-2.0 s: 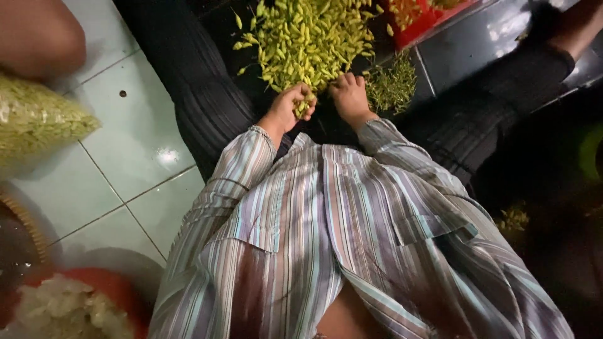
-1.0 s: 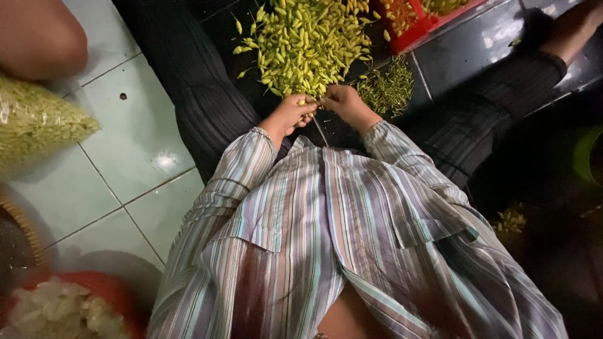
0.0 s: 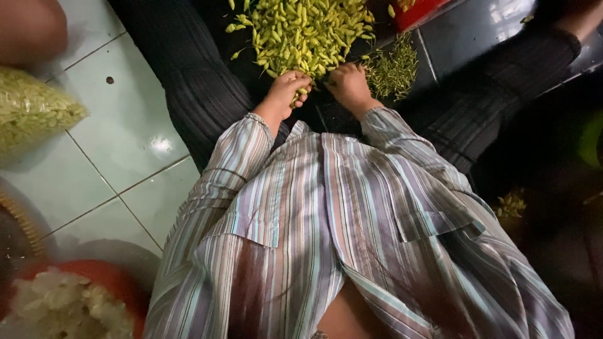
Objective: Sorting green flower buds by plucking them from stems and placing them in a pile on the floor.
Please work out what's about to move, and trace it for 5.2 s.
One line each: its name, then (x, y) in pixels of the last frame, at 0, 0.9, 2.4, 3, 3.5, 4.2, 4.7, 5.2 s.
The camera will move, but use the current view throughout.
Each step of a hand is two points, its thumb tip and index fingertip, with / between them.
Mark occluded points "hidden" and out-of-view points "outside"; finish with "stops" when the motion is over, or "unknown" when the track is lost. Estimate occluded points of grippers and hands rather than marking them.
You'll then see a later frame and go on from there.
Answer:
left hand: (306, 80)/(307, 80) (314, 87)/(312, 86) (279, 36)/(286, 40) (297, 75)/(295, 72) (309, 82)/(307, 85) (314, 79)/(312, 81) (305, 65)/(307, 70) (315, 91)/(312, 92)
right hand: (329, 86)/(333, 82) (318, 88)/(321, 88) (371, 57)/(376, 54) (342, 53)/(348, 42) (316, 87)/(319, 81) (323, 72)/(329, 74) (347, 46)/(350, 46) (314, 97)/(317, 94)

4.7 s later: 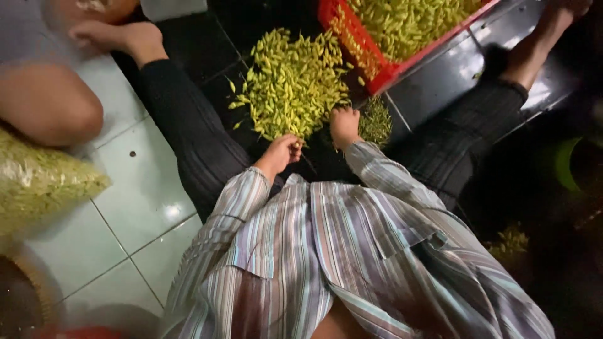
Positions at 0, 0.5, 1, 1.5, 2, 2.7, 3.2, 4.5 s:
handful of green buds: (298, 143) (302, 156) (299, 148) (296, 164) (296, 167) (299, 166) (288, 159) (297, 159)
left hand: (297, 137)/(299, 141) (307, 157)/(304, 158) (300, 147)/(298, 151) (299, 154)/(301, 156) (304, 154)/(304, 159) (303, 159)/(302, 161) (288, 149)/(293, 153) (308, 156)/(304, 160)
right hand: (332, 120)/(335, 119) (305, 163)/(308, 160) (323, 147)/(330, 145) (326, 133)/(330, 131) (322, 147)/(322, 145) (304, 163)/(310, 163) (309, 160)/(308, 155) (310, 156)/(312, 158)

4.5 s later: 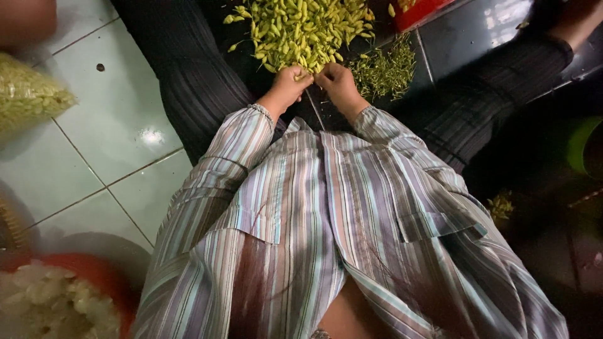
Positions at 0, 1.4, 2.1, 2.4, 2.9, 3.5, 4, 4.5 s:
handful of green buds: (301, 79) (302, 82) (296, 81) (296, 81) (302, 90) stops
left hand: (314, 76)/(308, 81) (307, 74)/(306, 78) (302, 70)/(304, 71) (303, 70)/(303, 73) (312, 78)/(311, 79) stops
right hand: (317, 75)/(319, 78) (314, 72)/(319, 74) (335, 61)/(337, 50) (332, 59)/(333, 51) (322, 71)/(326, 70) (318, 72)/(320, 78) (340, 56)/(349, 53) (331, 69)/(329, 69)

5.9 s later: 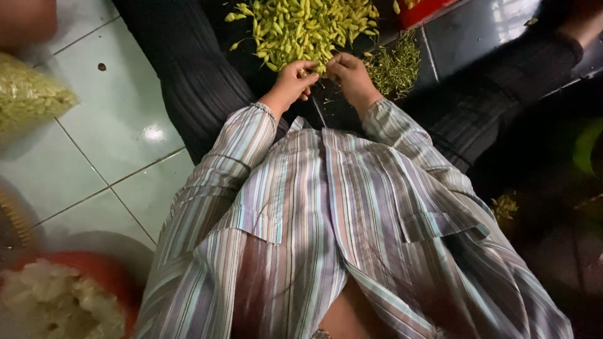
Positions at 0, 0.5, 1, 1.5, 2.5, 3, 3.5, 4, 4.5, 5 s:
handful of green buds: (304, 75) (308, 87) (307, 92) (307, 92) (308, 88) (308, 85) (305, 87) (318, 99) stops
left hand: (317, 77)/(318, 66) (319, 90)/(312, 89) (312, 81)/(315, 85) (315, 81)/(313, 85) (318, 76)/(317, 79) (315, 73)/(313, 77) (315, 74)/(313, 73) (329, 88)/(328, 90) (331, 96)/(327, 95) (329, 96)/(327, 100)
right hand: (331, 66)/(329, 67) (323, 85)/(326, 83) (327, 45)/(329, 41) (332, 47)/(332, 47) (325, 74)/(326, 75) (357, 67)/(358, 58) (354, 81)/(353, 72) (371, 70)/(369, 68) (332, 89)/(338, 91) (365, 70)/(366, 67)

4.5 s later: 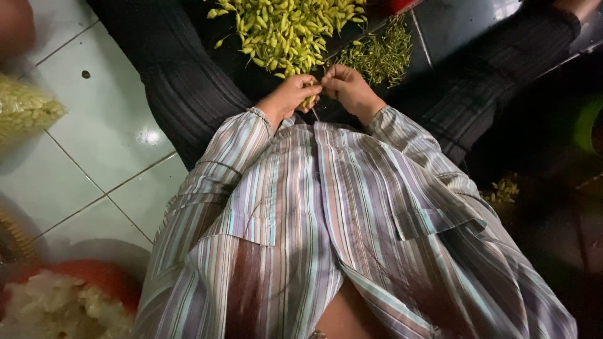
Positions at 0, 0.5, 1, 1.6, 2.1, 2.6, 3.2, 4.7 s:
handful of green buds: (309, 100) (310, 97) (306, 95) (304, 96) (303, 93) (302, 94) (304, 93) (295, 82)
left hand: (322, 87)/(318, 87) (319, 88)/(318, 92) (315, 86)/(319, 88) (314, 83)/(316, 86) (311, 74)/(312, 77) (314, 75)/(311, 84) (315, 77)/(315, 88) (297, 71)/(301, 72)
right hand: (322, 80)/(328, 83) (355, 59)/(356, 55) (358, 41)/(361, 40) (358, 49)/(358, 36) (310, 78)/(312, 73) (310, 84)/(313, 82) (332, 60)/(334, 62) (324, 65)/(320, 48)

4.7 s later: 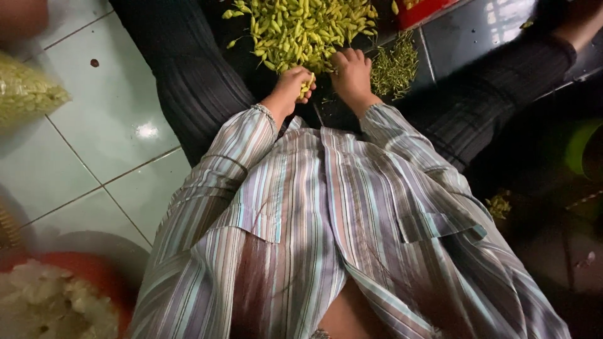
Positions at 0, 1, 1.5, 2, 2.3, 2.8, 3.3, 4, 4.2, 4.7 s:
left hand: (309, 76)/(313, 78) (321, 79)/(317, 83) (314, 74)/(313, 79) (312, 71)/(311, 70) (322, 78)/(322, 80) (318, 80)/(317, 84) (304, 64)/(306, 68) (315, 73)/(317, 73) (317, 79)/(318, 78) (323, 87)/(318, 90)
right hand: (335, 72)/(332, 56) (322, 86)/(324, 83) (334, 80)/(339, 80) (337, 39)/(335, 37) (332, 74)/(329, 72) (330, 80)/(331, 78) (318, 55)/(319, 50) (320, 78)/(326, 67) (324, 76)/(324, 76) (338, 69)/(340, 69)

